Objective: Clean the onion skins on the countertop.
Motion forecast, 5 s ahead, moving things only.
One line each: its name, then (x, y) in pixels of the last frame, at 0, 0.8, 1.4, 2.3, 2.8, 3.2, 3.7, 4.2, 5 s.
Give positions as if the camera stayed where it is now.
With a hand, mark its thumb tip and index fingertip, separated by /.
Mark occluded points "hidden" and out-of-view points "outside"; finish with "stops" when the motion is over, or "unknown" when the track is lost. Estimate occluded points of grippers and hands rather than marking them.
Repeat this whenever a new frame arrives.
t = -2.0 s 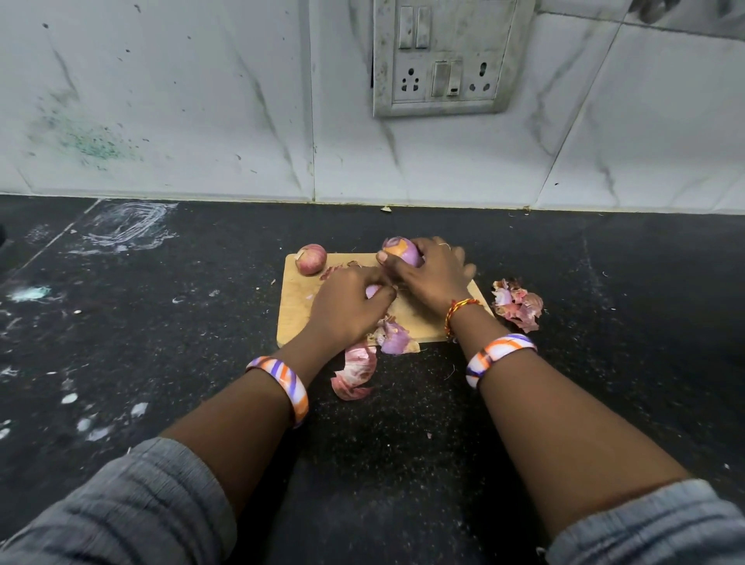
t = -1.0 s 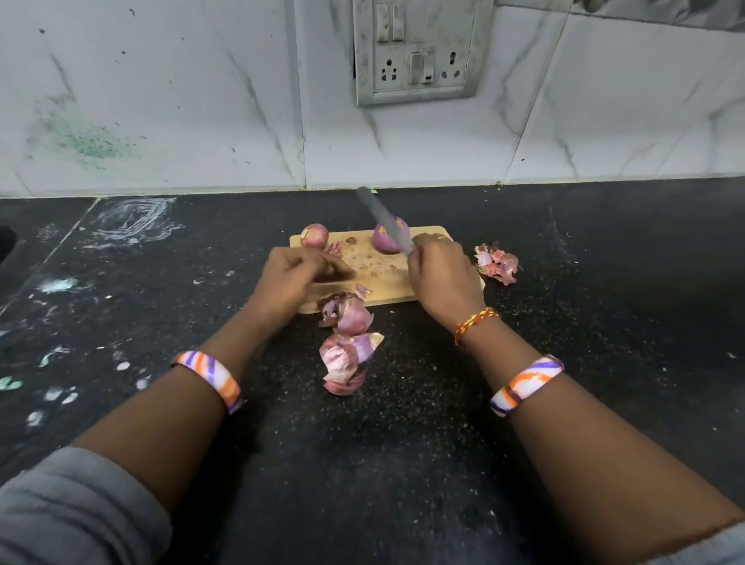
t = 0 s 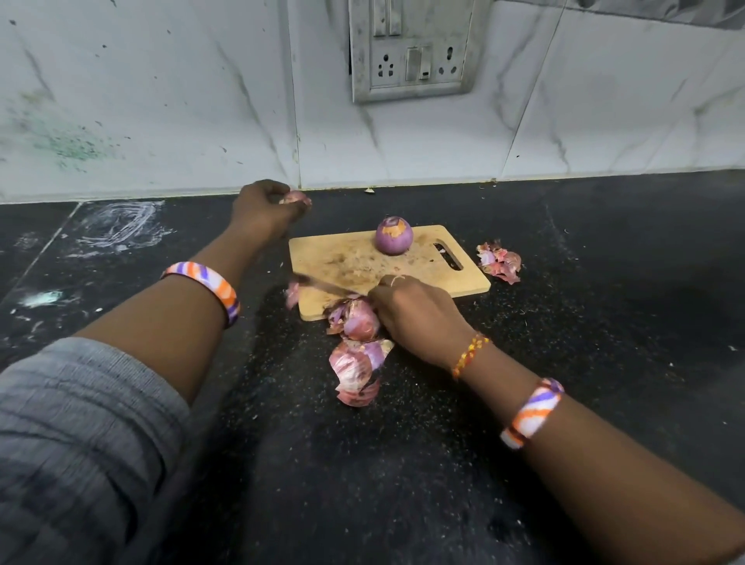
small pink onion: (296, 202) (317, 231) (302, 225) (297, 229) (306, 226) (317, 242) (334, 238) (346, 256) (334, 241)
black-handled kitchen knife: (343, 292) (413, 302) (297, 362) (393, 321) (386, 333) (410, 280) (429, 285) (432, 265) (419, 248)
pile of large onion peels: (356, 344) (352, 367) (280, 397) (281, 412) stops
left hand: (307, 200)/(288, 189) (320, 214)/(316, 218) (314, 212)/(303, 209) (308, 217)/(299, 214) (317, 212)/(307, 212) (318, 231)/(321, 222) (341, 256)/(348, 226) (356, 269)/(347, 221) (347, 252)/(334, 221)
right hand: (376, 296)/(374, 298) (441, 309)/(433, 308) (332, 386)/(327, 377) (439, 319)/(418, 313) (424, 333)/(403, 333) (438, 293)/(423, 300) (458, 299)/(436, 289) (437, 296)/(423, 276) (429, 285)/(411, 248)

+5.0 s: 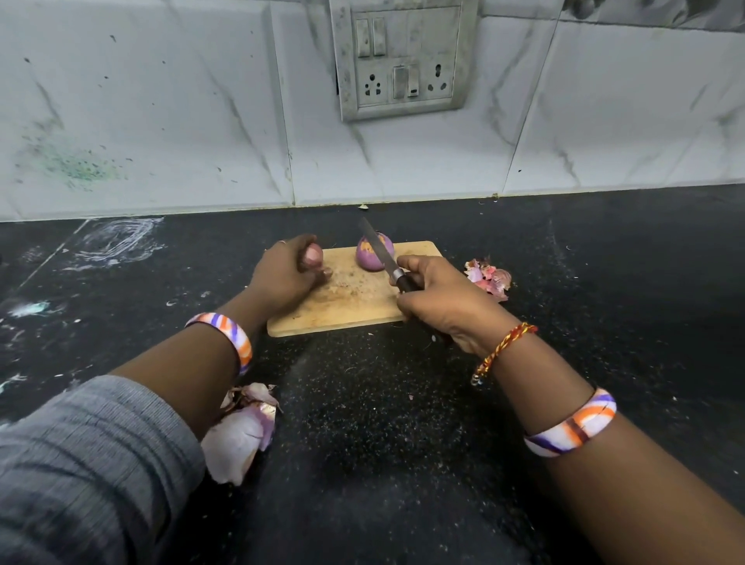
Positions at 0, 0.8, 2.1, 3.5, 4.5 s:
small pink onion: (311, 256) (322, 265) (324, 266) (325, 265) (314, 265)
black-handled kitchen knife: (390, 264) (360, 283) (357, 265) (335, 269) (358, 281)
left hand: (325, 268)/(315, 236) (330, 279)/(324, 251) (323, 278)/(325, 261) (321, 277)/(320, 263) (328, 273)/(323, 251)
right hand: (397, 302)/(383, 264) (369, 302)/(363, 300) (370, 302)/(359, 257) (352, 319)/(342, 265) (371, 311)/(360, 280)

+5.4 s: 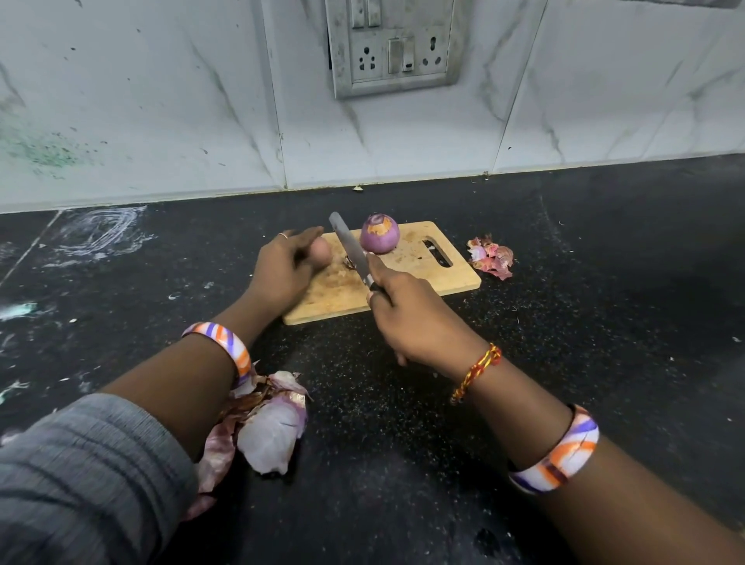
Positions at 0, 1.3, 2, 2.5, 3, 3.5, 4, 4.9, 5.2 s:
small pink onion: (318, 252) (318, 248) (318, 249) (311, 247) (321, 241) (309, 255) (297, 253) (337, 233) (338, 251)
black-handled kitchen knife: (359, 260) (333, 258) (331, 244) (336, 278) (362, 247) (353, 247) (323, 271) (442, 246) (437, 258)
left hand: (322, 258)/(318, 226) (317, 257)/(318, 236) (311, 255)/(313, 231) (308, 249)/(311, 236) (325, 243)/(324, 228) (314, 267)/(322, 240) (305, 261)/(300, 234) (337, 233)/(350, 216) (338, 242)/(354, 231)
right hand: (370, 287)/(356, 249) (348, 298)/(339, 255) (344, 279)/(331, 248) (362, 343)/(343, 279) (374, 297)/(366, 242) (364, 267)/(350, 244) (343, 302)/(326, 264) (456, 276)/(446, 241) (443, 285)/(439, 259)

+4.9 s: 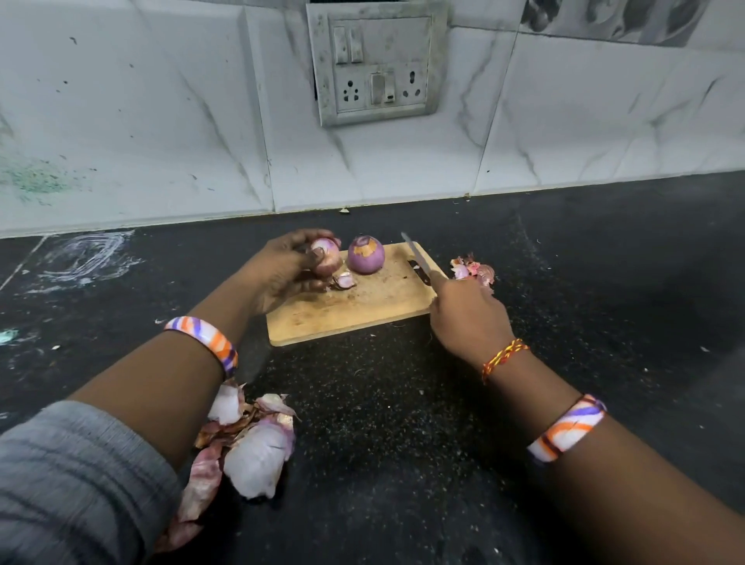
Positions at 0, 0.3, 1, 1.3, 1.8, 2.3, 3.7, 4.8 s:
small pink onion: (324, 255) (324, 272) (351, 278) (352, 282) (357, 281) (358, 280) (361, 292) (359, 290)
black-handled kitchen knife: (425, 266) (420, 277) (424, 286) stops
small pink and white onion peels: hidden hidden hidden hidden hidden hidden (329, 278) (322, 292)
left hand: (324, 255)/(336, 239) (325, 264)/(340, 253) (342, 255)/(343, 272) (348, 280)/(346, 286) (331, 278)/(341, 271) (352, 291)/(353, 263) (347, 293)/(353, 276) (339, 293)/(345, 282)
right hand: (439, 294)/(429, 261) (427, 303)/(423, 278) (341, 289)/(352, 265) (333, 298)/(348, 269) (346, 294)/(361, 271) (359, 282)/(357, 260) (350, 302)/(352, 276) (355, 304)/(354, 272)

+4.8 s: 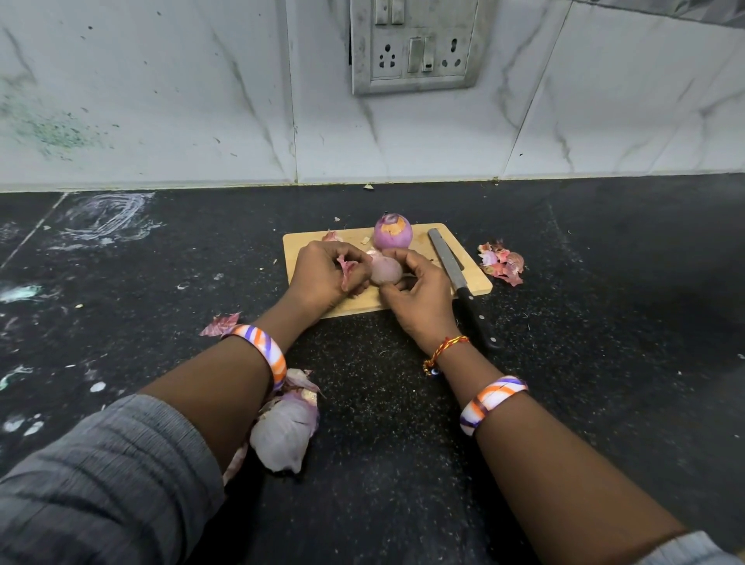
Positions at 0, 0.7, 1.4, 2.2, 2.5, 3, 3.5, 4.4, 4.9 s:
small pink onion: (385, 270) (382, 273) (391, 264) (389, 259) (408, 254) (407, 252) (413, 253) (413, 257) (425, 248)
small pink and white onion peels: (347, 269) (346, 277) (341, 273) (344, 275) (349, 275) (361, 270) (374, 280) (359, 274) (361, 345)
left hand: (365, 272)/(371, 261) (355, 278)/(361, 275) (369, 274)/(367, 257) (360, 273)/(365, 270) (359, 276)/(368, 273) (366, 260)/(373, 263) (377, 291)/(382, 265) (349, 253)/(370, 260) (349, 255)/(367, 258)
right hand: (381, 284)/(381, 252) (373, 279)/(376, 252) (382, 272)/(394, 249) (386, 264)/(394, 238) (407, 252)/(403, 232) (410, 247)/(414, 226) (422, 247)/(415, 234) (420, 249)/(418, 231) (422, 242)/(410, 246)

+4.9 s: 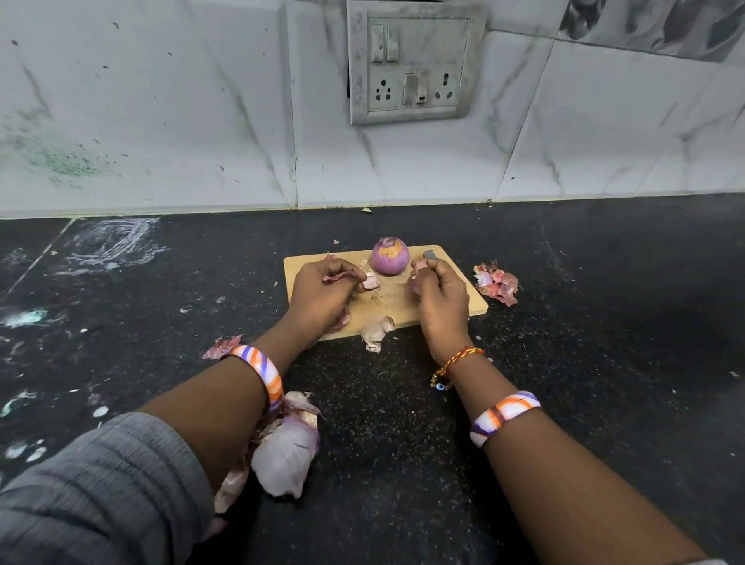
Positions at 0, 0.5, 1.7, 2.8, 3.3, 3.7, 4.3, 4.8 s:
small pink onion: (421, 269) (407, 287) (415, 293) stops
black-handled kitchen knife: (430, 255) (430, 255) (477, 279) (543, 280) (563, 307) (611, 332) (551, 351) (551, 355)
pile of reddish onion skins: (496, 283) (496, 283) (496, 283) (496, 283) (534, 314) (479, 396) stops
left hand: (348, 277)/(365, 279) (376, 279)/(366, 265) (376, 273)/(370, 259) (311, 245)/(315, 249) (445, 340)/(459, 339) (486, 376)/(508, 375) (423, 363)/(391, 353) (402, 350)/(373, 341)
right hand: (419, 264)/(407, 268) (400, 292)/(396, 274) (489, 310)/(489, 283) (568, 301)/(548, 274) (606, 315)/(567, 302) (666, 356)/(619, 323) (593, 386)/(568, 344) (596, 391)/(571, 344)

